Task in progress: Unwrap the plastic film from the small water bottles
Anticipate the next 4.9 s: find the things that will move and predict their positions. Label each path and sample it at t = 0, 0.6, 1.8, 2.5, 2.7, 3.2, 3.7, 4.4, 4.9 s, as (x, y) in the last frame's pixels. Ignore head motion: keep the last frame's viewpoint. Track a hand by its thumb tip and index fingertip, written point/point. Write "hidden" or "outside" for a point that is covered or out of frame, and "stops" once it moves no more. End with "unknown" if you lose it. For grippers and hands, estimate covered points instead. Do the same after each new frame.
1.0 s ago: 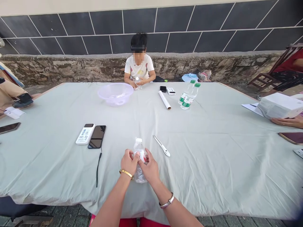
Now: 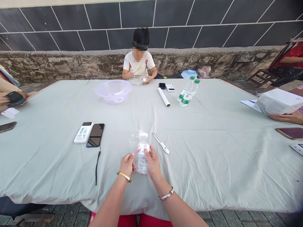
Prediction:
small clear water bottle with red label: (143, 154) (142, 156) (144, 152) (148, 148) (153, 147) (154, 138) (152, 125) stops
clear plastic film: (138, 151) (138, 161) (131, 158) (128, 158) (127, 158) (120, 158) (123, 146) (126, 192) (131, 171)
left hand: (136, 152)/(132, 162) (128, 148)/(127, 150) (118, 145)/(117, 151) (108, 144)/(109, 149) (107, 145)/(107, 149) (104, 144)/(104, 148) (123, 151)/(121, 158) (121, 174)/(120, 181) (122, 162)/(116, 141)
right hand: (145, 149)/(146, 144) (146, 148)/(143, 149) (146, 151)/(148, 142) (147, 154)/(153, 140) (152, 151)/(155, 143) (152, 143)/(155, 136) (148, 131)/(157, 121) (128, 170)/(117, 187) (146, 181)/(138, 186)

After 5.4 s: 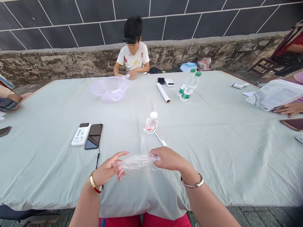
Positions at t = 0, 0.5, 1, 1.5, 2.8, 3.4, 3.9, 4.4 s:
small clear water bottle with red label: (128, 76) (128, 76) (128, 76) (128, 76) (128, 76) (128, 76) (136, 83) (133, 87)
clear plastic film: (136, 162) (138, 167) (126, 156) (119, 153) (132, 152) (104, 82) hidden hidden
clear plastic film: hidden hidden (133, 68) (133, 68) (133, 68) (133, 68) (138, 84) (136, 90)
left hand: (122, 164)/(128, 157) (132, 154)/(134, 153) (123, 147)/(123, 148) (124, 148)/(120, 145) (131, 150)/(132, 145) (109, 83)/(103, 83) (132, 140)/(133, 138) (131, 149)/(133, 149)
right hand: (158, 162)/(153, 162) (139, 172)/(135, 166) (130, 167)/(129, 152) (149, 145)/(150, 139) (137, 116)/(136, 115) (137, 117)/(135, 116) (138, 97)/(146, 94) (139, 104)/(145, 101)

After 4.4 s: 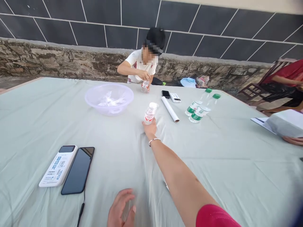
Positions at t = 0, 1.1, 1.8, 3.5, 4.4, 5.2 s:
white utility knife: (167, 186) (174, 197) (164, 198) (188, 206) stops
left hand: (132, 202)/(134, 198) (132, 202)/(137, 197) (129, 199)/(135, 193) (137, 210)/(136, 202) unknown
right hand: (143, 122)/(150, 118) (177, 199)/(177, 200) (165, 202)/(164, 203) (141, 212)/(146, 194) (144, 213)/(145, 217) (156, 200)/(156, 200)

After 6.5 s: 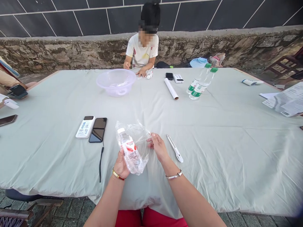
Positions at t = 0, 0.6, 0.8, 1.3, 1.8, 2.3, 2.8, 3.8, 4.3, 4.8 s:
small clear water bottle with red label: (129, 151) (138, 149) (145, 142) (150, 142) (142, 151) (145, 148) (153, 145) (165, 116) stops
clear plastic film: (134, 146) (137, 147) (143, 143) (135, 146) (137, 147) (135, 149) (122, 151) (124, 163) (127, 161) (137, 160)
left hand: (122, 147)/(131, 144) (131, 143)/(135, 144) (141, 151)/(134, 154) (124, 144)/(124, 149) (134, 141)/(132, 147) (133, 141)/(133, 146) (102, 143)/(101, 147) (129, 149)/(126, 152) (111, 137)/(109, 139) (133, 165)/(132, 146)
right hand: (152, 132)/(148, 135) (140, 150)/(134, 144) (144, 146)/(143, 141) (153, 141)/(145, 142) (142, 149)/(141, 149) (142, 150)/(147, 138) (153, 144)/(156, 146) (129, 137)/(111, 141) (142, 176)/(131, 173) (149, 163)/(145, 166)

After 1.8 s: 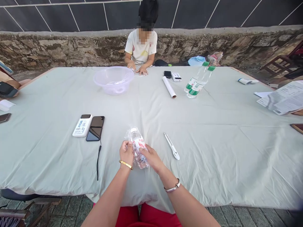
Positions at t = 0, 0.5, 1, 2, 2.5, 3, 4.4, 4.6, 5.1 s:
small clear water bottle with red label: (139, 149) (142, 146) (151, 143) (163, 114) (163, 114) (163, 114) (163, 114) (163, 114) (161, 90)
clear plastic film: (134, 145) (132, 147) (120, 150) (121, 161) (124, 159) (135, 158) (131, 149) (132, 148) (135, 151)
left hand: (131, 140)/(130, 145) (130, 139)/(130, 145) (99, 141)/(98, 146) (126, 147)/(124, 150) (108, 136)/(106, 138) (130, 162)/(130, 144) (129, 140)/(125, 149) (131, 139)/(127, 149) (134, 143)/(128, 152)
right hand: (140, 147)/(138, 147) (139, 148)/(145, 136) (150, 142)/(153, 144) (126, 136)/(109, 139) (139, 173)/(128, 171) (146, 161)/(142, 163) (159, 129)/(164, 124) (156, 120)/(163, 116) (155, 96)/(162, 96)

